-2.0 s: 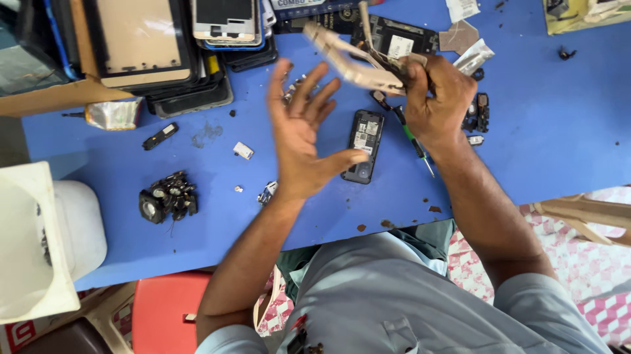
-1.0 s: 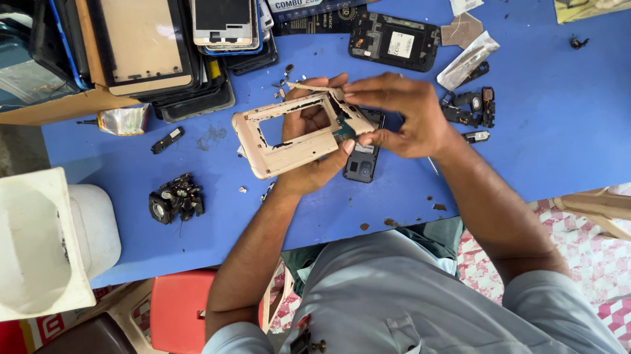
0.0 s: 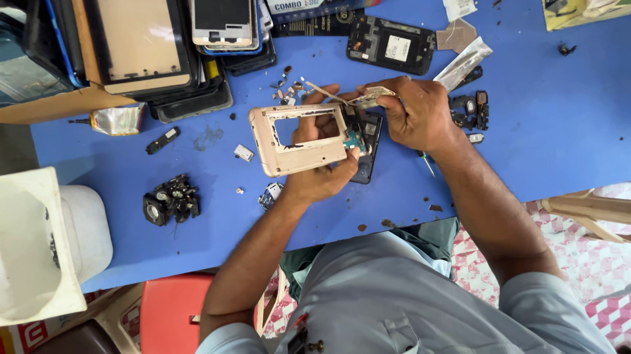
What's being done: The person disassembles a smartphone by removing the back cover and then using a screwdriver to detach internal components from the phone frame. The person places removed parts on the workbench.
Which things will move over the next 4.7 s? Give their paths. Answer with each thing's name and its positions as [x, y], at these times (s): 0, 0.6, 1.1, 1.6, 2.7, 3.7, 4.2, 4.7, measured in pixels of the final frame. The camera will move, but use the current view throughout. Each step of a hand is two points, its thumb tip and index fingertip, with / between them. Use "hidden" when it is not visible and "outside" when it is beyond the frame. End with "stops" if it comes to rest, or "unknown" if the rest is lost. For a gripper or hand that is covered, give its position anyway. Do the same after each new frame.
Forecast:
gold smartphone frame: [306, 138] [306, 119] [303, 114] [303, 113] [287, 106] [282, 115] [289, 120] [291, 123]
left hand: [356, 150]/[331, 91] [344, 147]/[320, 75] [331, 148]/[326, 79] [338, 132]/[343, 99] [314, 125]/[327, 100] [318, 123]/[310, 91] [325, 122]/[313, 91] [330, 121]/[316, 91]
right hand: [377, 97]/[376, 93] [379, 114]/[376, 103] [369, 140]/[373, 115] [359, 126]/[368, 95] [346, 133]/[357, 129] [346, 115]/[346, 97] [352, 99]/[347, 100] [346, 97]/[348, 97]

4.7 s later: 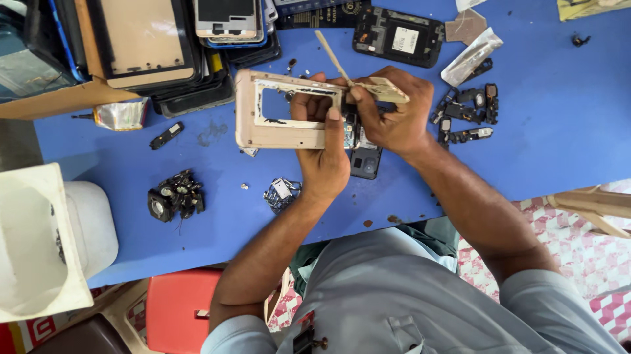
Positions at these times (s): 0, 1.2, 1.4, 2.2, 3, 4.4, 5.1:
gold smartphone frame: [296, 112] [283, 102] [286, 105] [290, 104] [286, 131] [374, 171] [372, 174]
left hand: [335, 110]/[321, 79] [316, 109]/[307, 76] [320, 113]/[312, 77] [314, 116]/[310, 78] [325, 120]/[318, 89] [371, 146]/[383, 143] [372, 148]/[383, 143]
right hand: [352, 85]/[354, 84] [362, 108]/[355, 89] [362, 110]/[359, 97] [353, 130]/[360, 111] [383, 116]/[370, 104] [401, 125]/[348, 109] [399, 134]/[358, 110]

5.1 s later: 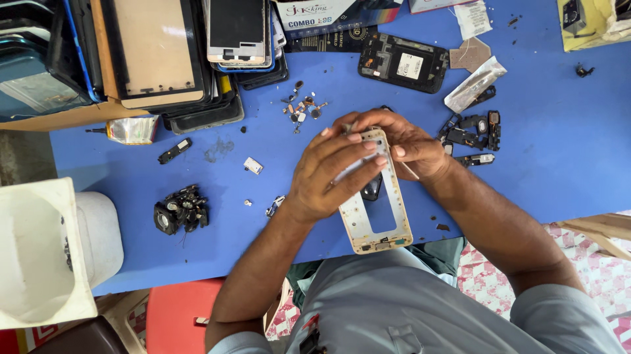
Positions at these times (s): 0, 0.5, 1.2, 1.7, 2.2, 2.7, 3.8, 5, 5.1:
gold smartphone frame: [373, 192] [363, 188] [335, 180] [316, 168] [289, 128] [305, 122] [305, 116] [300, 115] [299, 115]
left hand: [372, 166]/[383, 162] [364, 155]/[361, 137] [347, 145]/[351, 127] [328, 141]/[329, 121] [322, 132]/[310, 103] [346, 134]/[325, 94] [342, 132]/[333, 101] [339, 136]/[334, 103] [338, 137]/[333, 101]
right hand: [398, 154]/[359, 129] [381, 148]/[358, 116] [356, 146]/[359, 115] [364, 177]/[353, 90] [357, 143]/[358, 104] [361, 131]/[356, 114] [359, 129]/[361, 125] [356, 135]/[357, 132] [356, 136]/[355, 129]

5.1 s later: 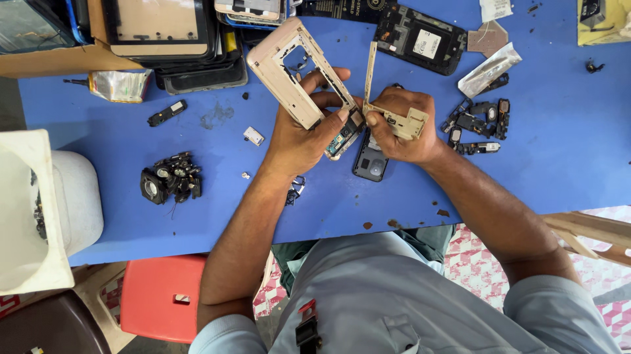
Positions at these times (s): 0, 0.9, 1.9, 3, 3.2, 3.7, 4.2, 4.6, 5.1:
gold smartphone frame: [306, 87] [302, 112] [345, 183] [301, 125] [285, 102] [317, 104] [320, 105] [313, 100] [310, 101]
left hand: [347, 113]/[344, 74] [347, 116]/[334, 74] [373, 138]/[373, 127] [334, 113]/[330, 89] [323, 99]/[305, 64] [357, 111]/[343, 80] [359, 117]/[346, 80] [351, 120]/[349, 78] [343, 122]/[348, 81]
right hand: [364, 114]/[363, 107] [362, 126]/[373, 117] [407, 140]/[379, 115] [388, 134]/[364, 105] [361, 156]/[366, 90] [383, 95]/[377, 83] [390, 97]/[383, 90] [381, 108]/[382, 97] [375, 114]/[380, 101]

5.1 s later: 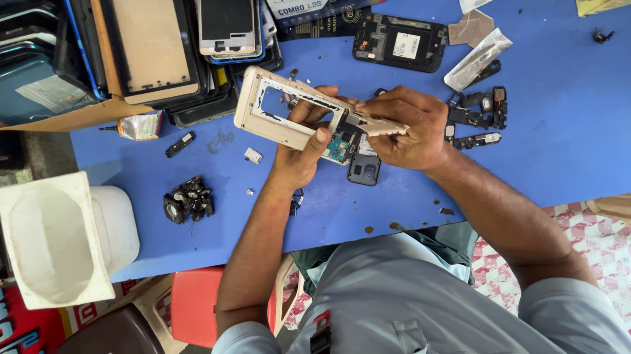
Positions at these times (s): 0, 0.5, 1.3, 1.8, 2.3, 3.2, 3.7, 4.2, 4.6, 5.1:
gold smartphone frame: [297, 116] [301, 118] [306, 119] [301, 120] [301, 119] [303, 123] [311, 129] [302, 114] [298, 111] [289, 109]
left hand: [326, 132]/[334, 90] [339, 128]/[335, 92] [342, 124]/[335, 94] [330, 121]/[324, 92] [329, 119]/[322, 91] [340, 125]/[330, 93] [351, 126]/[338, 95] [338, 124]/[336, 96] [326, 116]/[334, 97] [297, 139]/[322, 92]
right hand: [364, 119]/[365, 106] [356, 118]/[368, 101] [364, 101]/[376, 108] [358, 90]/[366, 103] [362, 85]/[366, 102] [368, 107]/[370, 97] [370, 107]/[390, 111] [366, 120]/[374, 115] [364, 123]/[368, 125] [358, 131]/[363, 128]

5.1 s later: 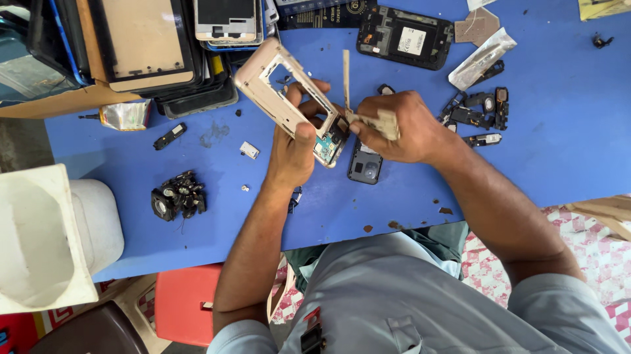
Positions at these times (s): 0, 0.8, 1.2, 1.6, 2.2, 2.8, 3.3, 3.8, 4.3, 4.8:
gold smartphone frame: [291, 102] [326, 70] [301, 96] [280, 102] [291, 109] [294, 106] [291, 114] [281, 109] [274, 105] [269, 121]
green and black screwdriver: hidden hidden hidden hidden hidden [436, 133] [436, 133] [436, 133] [447, 131] [421, 178]
left hand: [302, 132]/[324, 87] [314, 95]/[316, 91] [275, 101]/[300, 63] [270, 95]/[295, 61] [267, 95]/[321, 73] [308, 115]/[315, 78] [298, 115]/[295, 62] [300, 100]/[276, 69] [293, 100]/[271, 64] [286, 116]/[275, 83]
right hand: [358, 128]/[363, 125] [370, 117]/[358, 122] [363, 117]/[367, 124] [342, 130]/[353, 128] [353, 179]/[349, 76] [349, 180]/[339, 132] [354, 125]/[350, 105] [419, 93]/[432, 85] [439, 115]/[449, 119] [410, 181]/[414, 172]

